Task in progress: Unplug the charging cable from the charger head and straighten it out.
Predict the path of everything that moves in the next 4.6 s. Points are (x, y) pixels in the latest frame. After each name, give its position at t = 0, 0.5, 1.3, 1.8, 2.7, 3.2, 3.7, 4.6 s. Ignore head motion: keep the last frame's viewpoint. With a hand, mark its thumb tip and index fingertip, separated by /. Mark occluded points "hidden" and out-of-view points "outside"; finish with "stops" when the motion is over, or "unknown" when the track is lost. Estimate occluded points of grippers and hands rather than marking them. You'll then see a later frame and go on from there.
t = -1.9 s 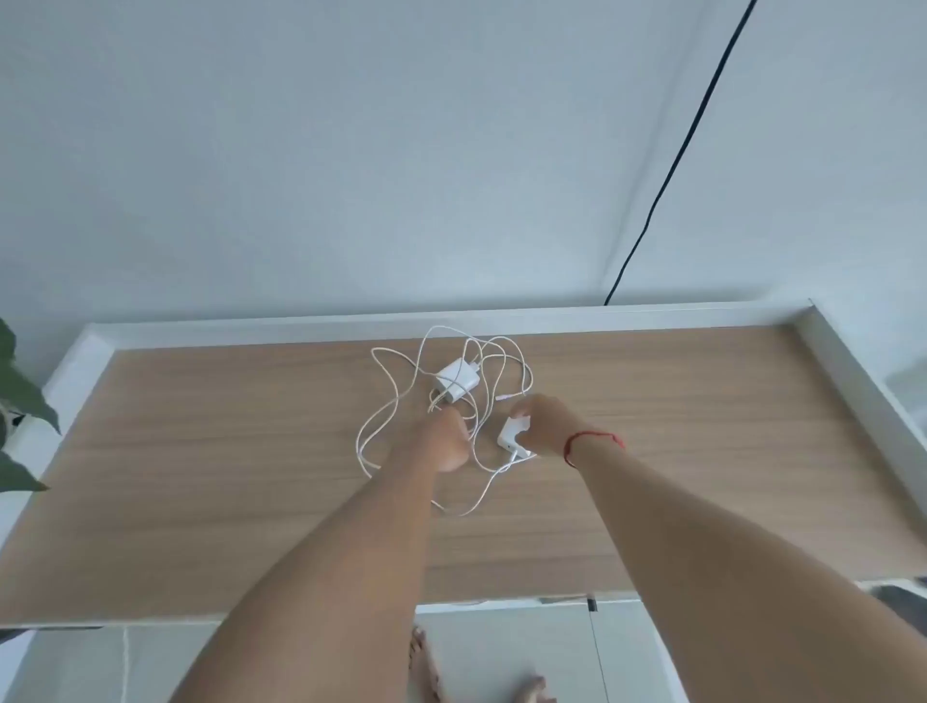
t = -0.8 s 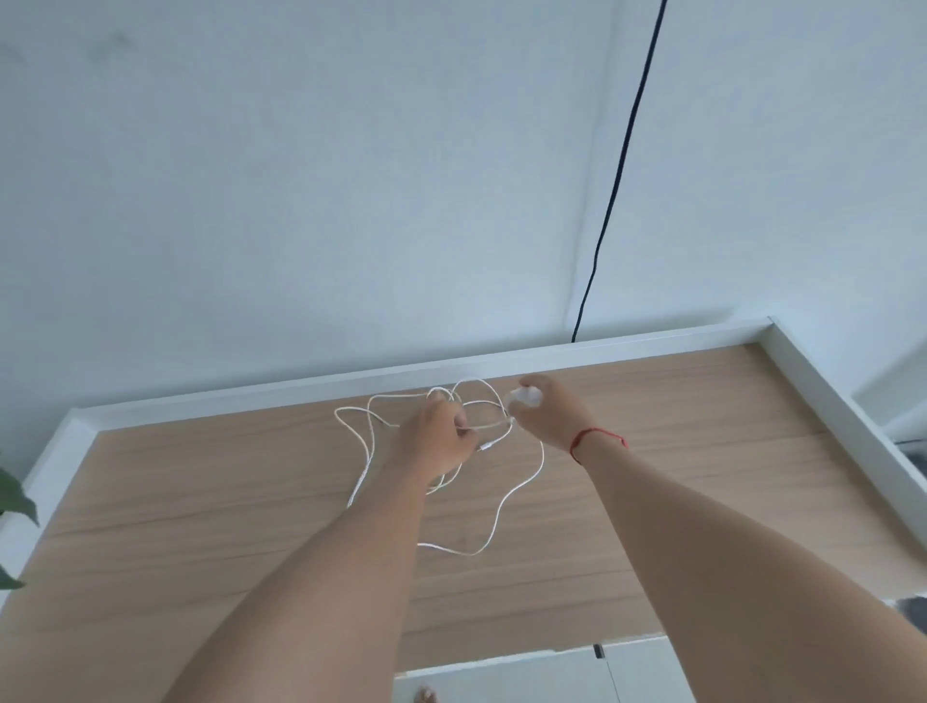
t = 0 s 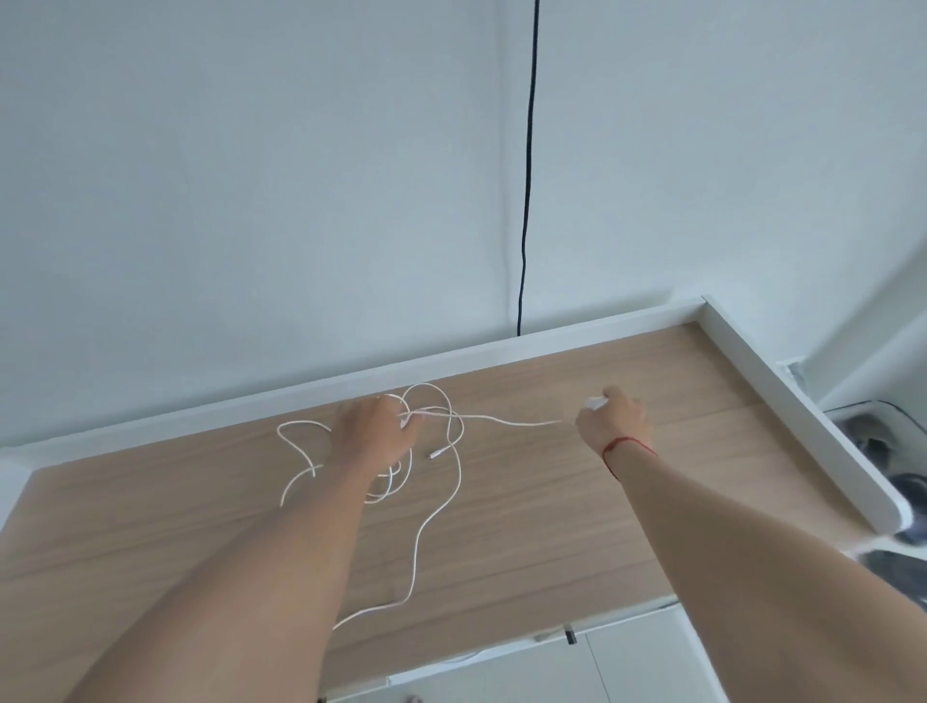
larger white charger head: (595, 404) (576, 442) stops
long white charging cable: (449, 417) (456, 406) (445, 398) (448, 368) (456, 399) (460, 364) (463, 357) (464, 325)
left hand: (418, 410)/(396, 430) (432, 389)/(431, 408) (407, 391)/(372, 429) (417, 351)/(413, 383) (403, 375)/(401, 411) (405, 381)/(384, 425) (428, 342)/(413, 387) (378, 378)/(369, 427)
right hand: (593, 413)/(603, 395) (519, 416)/(508, 405) (601, 377)/(585, 387) (489, 364)/(479, 330) (493, 396)/(495, 356) (509, 358)/(524, 375) (467, 347)/(473, 327) (547, 265)/(544, 286)

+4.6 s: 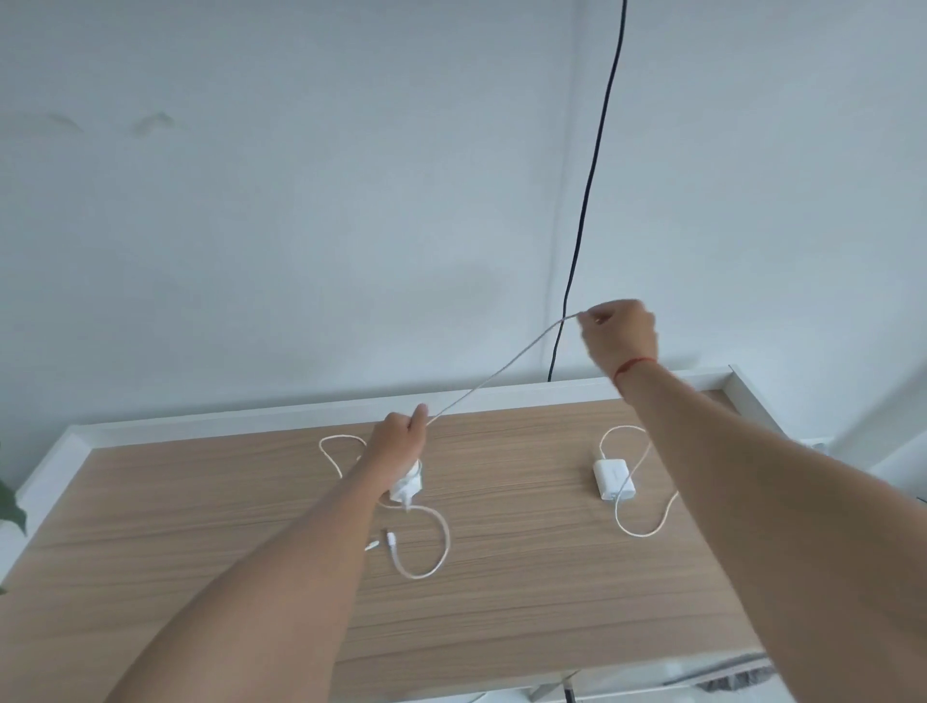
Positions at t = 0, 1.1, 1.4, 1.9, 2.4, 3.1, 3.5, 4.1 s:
long white charging cable: (507, 365) (467, 370) (485, 334) (507, 324) (476, 275) (431, 334) (436, 318) (532, 277)
left hand: (424, 403)/(412, 446) (450, 360)/(436, 401) (451, 359)/(437, 395) (411, 359)/(404, 397) (374, 276)/(383, 302) (408, 321)/(429, 345) (411, 324)/(409, 356) (393, 314)/(355, 351)
right hand: (589, 321)/(584, 339) (479, 368)/(475, 373) (523, 325)/(511, 331) (604, 301)/(593, 301) (577, 309)/(569, 312) (447, 330)/(433, 337) (455, 309)/(456, 332) (695, 237)/(671, 242)

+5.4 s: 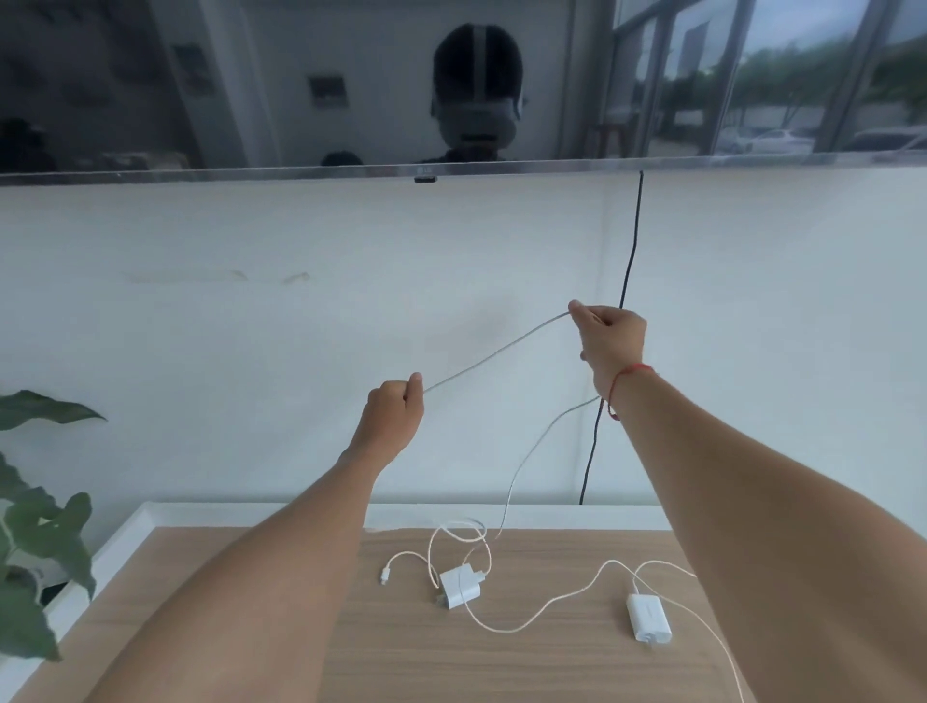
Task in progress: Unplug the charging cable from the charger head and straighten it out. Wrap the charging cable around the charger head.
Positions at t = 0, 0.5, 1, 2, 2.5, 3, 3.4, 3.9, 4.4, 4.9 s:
larger white charger head: (649, 618) (649, 618) (649, 618) (649, 618) (649, 618) (649, 618) (649, 618) (639, 603) (643, 614) (750, 656)
long white charging cable: (500, 351) (484, 421) (359, 590) (357, 616) (346, 627) (421, 651) (438, 667) (438, 667) (438, 667) (570, 613)
left hand: (414, 374)/(397, 408) (421, 391)/(395, 427) (255, 528)/(236, 572) (100, 657)/(111, 677) (99, 667)/outside (172, 590)/(167, 612) (399, 577)/(394, 596) (581, 592)/(570, 587) (614, 574)/(608, 546) (556, 590)/(559, 593)
right hand: (574, 308)/(580, 344) (525, 377)/(523, 397) (354, 556)/(353, 569) outside outside (218, 603)/(230, 574) (446, 601)/(454, 583) (632, 603)/(632, 598) (636, 609)/(659, 598) (753, 654)/(755, 633)

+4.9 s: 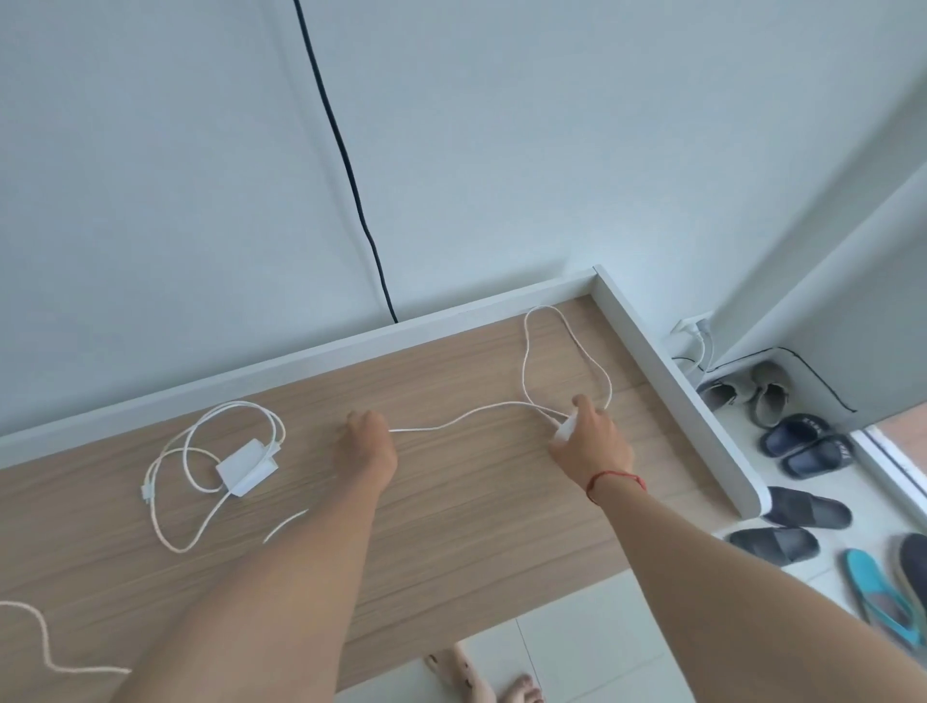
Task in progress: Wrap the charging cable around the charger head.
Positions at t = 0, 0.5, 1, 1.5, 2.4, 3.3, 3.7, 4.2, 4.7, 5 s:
larger white charger head: (568, 429) (579, 444) (615, 446) (640, 438) (667, 442) stops
long white charging cable: (413, 429) (400, 420) (431, 425) (398, 447) (379, 437) (320, 445) (328, 525) (300, 574) (202, 547) (156, 569)
left hand: (366, 434)/(376, 431) (514, 421)/(515, 394) (509, 439)/(500, 442) (476, 457)/(461, 454) (402, 490)/(424, 450) (283, 501)/(297, 503) (268, 527)/(276, 519) (247, 555)/(244, 580) (108, 618)/(72, 622) (41, 698)/(29, 700)
right hand: (565, 434)/(571, 411) (582, 454)/(556, 443) (638, 461)/(605, 428) (668, 458)/(642, 432) (475, 481)/(466, 481) (461, 495)/(457, 490) (497, 463)/(492, 456) (300, 538)/(303, 533) (252, 574)/(262, 557) (232, 579)/(235, 562)

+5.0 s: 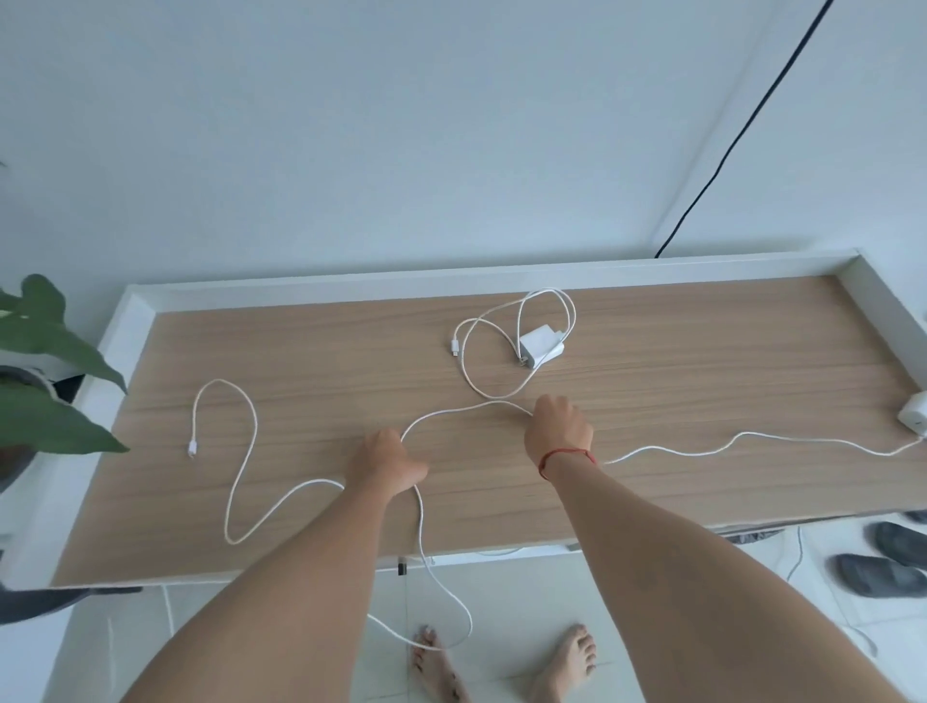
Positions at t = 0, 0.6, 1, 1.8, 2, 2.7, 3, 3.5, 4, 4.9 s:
long white charging cable: (456, 409) (444, 409) (424, 416) (403, 410) (413, 426) (399, 458) (392, 434) (525, 405) stops
smaller white charger head: (540, 345) (540, 345) (540, 345) (540, 345) (540, 345) (540, 345) (540, 345) (540, 345) (549, 341) (602, 293)
short white charging cable: (504, 341) (504, 341) (504, 341) (504, 341) (504, 341) (504, 341) (504, 341) (504, 341) (515, 305) (547, 268)
left hand: (410, 470)/(403, 468) (414, 426)/(421, 414) (347, 447)/(358, 448) (313, 413)/(319, 412) (326, 427)/(330, 423) (320, 437)/(322, 431) (328, 399)/(321, 398) (444, 342)/(444, 354) (555, 345)/(545, 326) (544, 291)/(552, 285)
right hand: (553, 423)/(542, 414) (447, 407)/(443, 406) (480, 390)/(485, 400) (436, 421)/(435, 428) (447, 451)/(443, 449) (430, 467)/(419, 489) (419, 434)/(412, 438) (514, 345)/(515, 339) (603, 350)/(584, 336) (616, 265)/(603, 272)

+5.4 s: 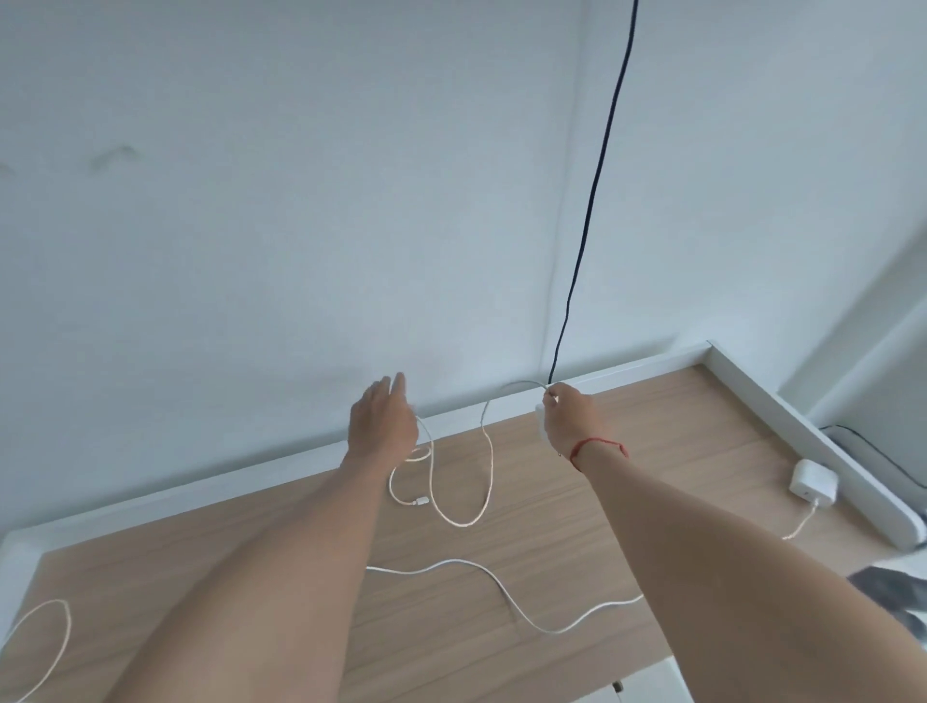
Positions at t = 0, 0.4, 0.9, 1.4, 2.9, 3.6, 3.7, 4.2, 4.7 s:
smaller white charger head: (545, 420) (565, 406) (666, 375) (702, 380) (708, 388) (708, 388) (708, 388) (708, 388) hidden
short white charging cable: (456, 464) (527, 442) (550, 409) (566, 422) (520, 414) (493, 425) (491, 433) (478, 436) (403, 436)
left hand: (404, 404)/(395, 378) (528, 394)/(525, 390) (631, 378)/(606, 396) (629, 402)/(630, 413) (498, 412)/(491, 429) (414, 434)/(398, 461) (394, 438)/(382, 470) (375, 443)/(367, 478) (292, 479)/(285, 514)
right hand: (553, 399)/(546, 404) (572, 387)/(560, 389) (680, 390)/(665, 390) (707, 413)/(680, 400) (552, 405)/(544, 402) (537, 422)/(525, 427) (542, 425)/(529, 428) (408, 453)/(418, 469) (430, 455)/(430, 449)

